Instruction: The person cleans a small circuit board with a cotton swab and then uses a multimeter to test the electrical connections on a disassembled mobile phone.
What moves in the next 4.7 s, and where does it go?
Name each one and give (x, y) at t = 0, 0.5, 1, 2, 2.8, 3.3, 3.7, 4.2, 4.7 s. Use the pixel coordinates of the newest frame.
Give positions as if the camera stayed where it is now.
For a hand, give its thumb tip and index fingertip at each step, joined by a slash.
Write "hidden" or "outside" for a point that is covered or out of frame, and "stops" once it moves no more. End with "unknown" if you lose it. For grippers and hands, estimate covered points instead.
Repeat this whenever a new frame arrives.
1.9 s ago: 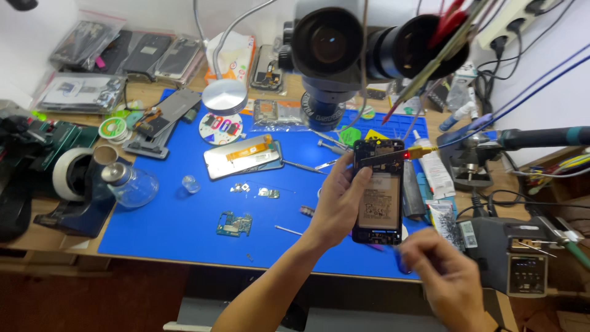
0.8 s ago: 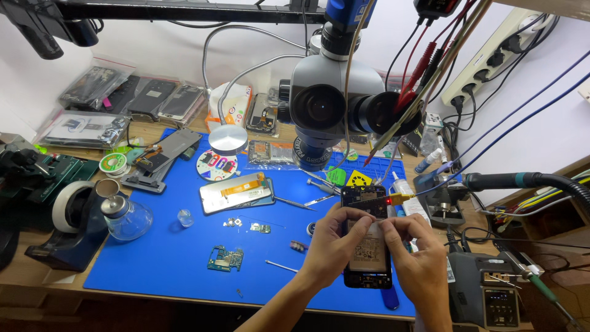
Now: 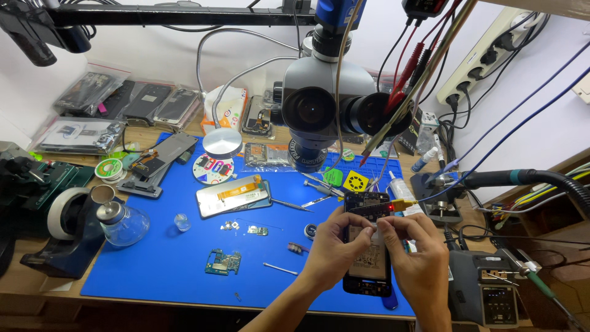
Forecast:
blue power cable with yellow plug and narrow black board: (387, 207) (383, 203) (390, 196) (414, 206) stops
left hand: (372, 228)/(372, 232) (366, 224)/(368, 226) (355, 224)/(365, 220) (326, 225)/(318, 193) (141, 250)/(139, 245) (55, 285)/(30, 270) (23, 290)/(26, 270) (17, 296)/(37, 271) (36, 295)/(50, 272)
right hand: (381, 227)/(383, 223) (375, 233)/(376, 220) (407, 238)/(407, 226) (365, 240)/(372, 224) (301, 222)/(307, 208) (46, 261)/(62, 250) (52, 255)/(59, 258) (50, 271)/(54, 269) (80, 276)/(90, 274)

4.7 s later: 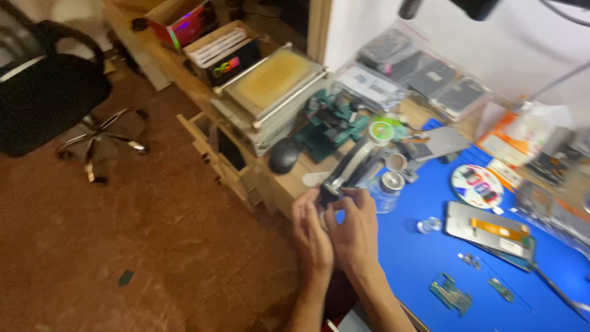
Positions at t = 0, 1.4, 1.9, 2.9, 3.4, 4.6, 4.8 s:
left hand: (307, 206)/(314, 191) (570, 331)/(556, 324) outside outside outside outside outside
right hand: (328, 207)/(332, 209) outside outside outside outside outside outside

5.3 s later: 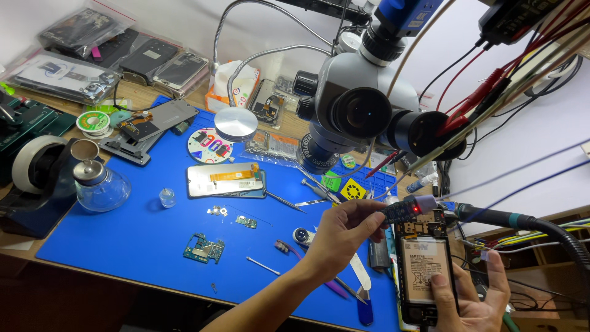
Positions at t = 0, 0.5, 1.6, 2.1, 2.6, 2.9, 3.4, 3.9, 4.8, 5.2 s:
opened black smartphone with exposed battery: (425, 266) (422, 265) (417, 259) (415, 257) (412, 252) (413, 244) (411, 238) (410, 235) stops
gray power cable with oval connector board and red LED: (407, 209) (404, 209) (400, 208) (399, 209) (396, 206) (395, 209) (395, 207) (388, 211) (392, 205) (395, 205)
left hand: (381, 216)/(389, 208) (375, 213)/(384, 203) (377, 217)/(380, 205) (376, 218)/(380, 205) (384, 213)/(384, 205) (380, 211)/(382, 200) (392, 215)/(376, 189) (399, 230)/(400, 211) (398, 219)/(400, 175) (403, 228)/(397, 162)
right hand: (439, 273)/(494, 256) (439, 274)/(492, 250) (432, 267)/(481, 245) (430, 267)/(478, 244) (423, 261)/(482, 241) (422, 257)/(477, 237) (425, 255)/(485, 230) (424, 253)/(482, 228) (423, 248)/(480, 217) (426, 248)/(484, 217)

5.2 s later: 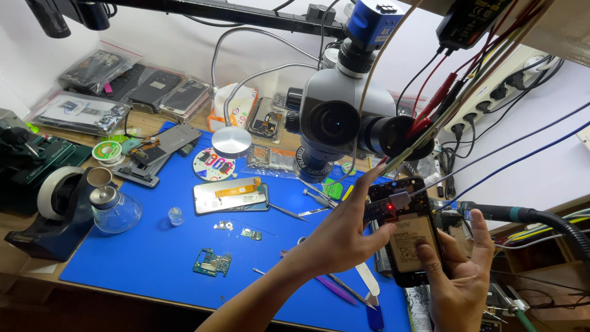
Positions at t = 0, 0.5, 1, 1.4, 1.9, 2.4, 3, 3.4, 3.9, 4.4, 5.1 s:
gray power cable with oval connector board and red LED: (384, 207) (386, 209) (388, 208) (388, 209) (391, 212) (401, 220) (401, 219) (401, 218) (404, 218) (403, 217) (400, 220)
left hand: (393, 228)/(384, 166) (393, 230)/(382, 167) (393, 214)/(391, 186) (393, 212)/(392, 189) (397, 217)/(396, 189) (401, 226)/(407, 195) (405, 226)/(406, 194) (400, 228)/(407, 192) (400, 226)/(396, 192) (396, 223)/(394, 212) (395, 226)/(392, 218)
right hand: (423, 247)/(479, 213) (424, 248)/(478, 213) (424, 248)/(481, 214) (425, 250)/(484, 216) (416, 247)/(475, 214) (412, 231)/(469, 199) (410, 228)/(473, 200) (410, 229)/(469, 198) stops

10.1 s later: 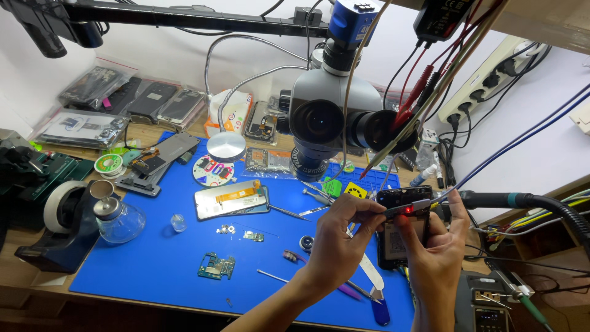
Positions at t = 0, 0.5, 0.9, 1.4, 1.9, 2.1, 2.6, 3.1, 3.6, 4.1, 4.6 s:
gray power cable with oval connector board and red LED: (403, 209) (403, 209) (398, 208) (403, 219) (405, 220) (405, 215) (403, 213) (404, 215) (402, 221) stops
left hand: (381, 220)/(382, 211) (382, 219)/(380, 208) (379, 213)/(379, 204) (373, 209)/(384, 203) (375, 218)/(383, 215) (375, 220)/(385, 218) (375, 217)/(382, 215) (374, 216)/(381, 215) (378, 224)/(382, 219) (381, 235)/(386, 225) (381, 239)/(386, 226)

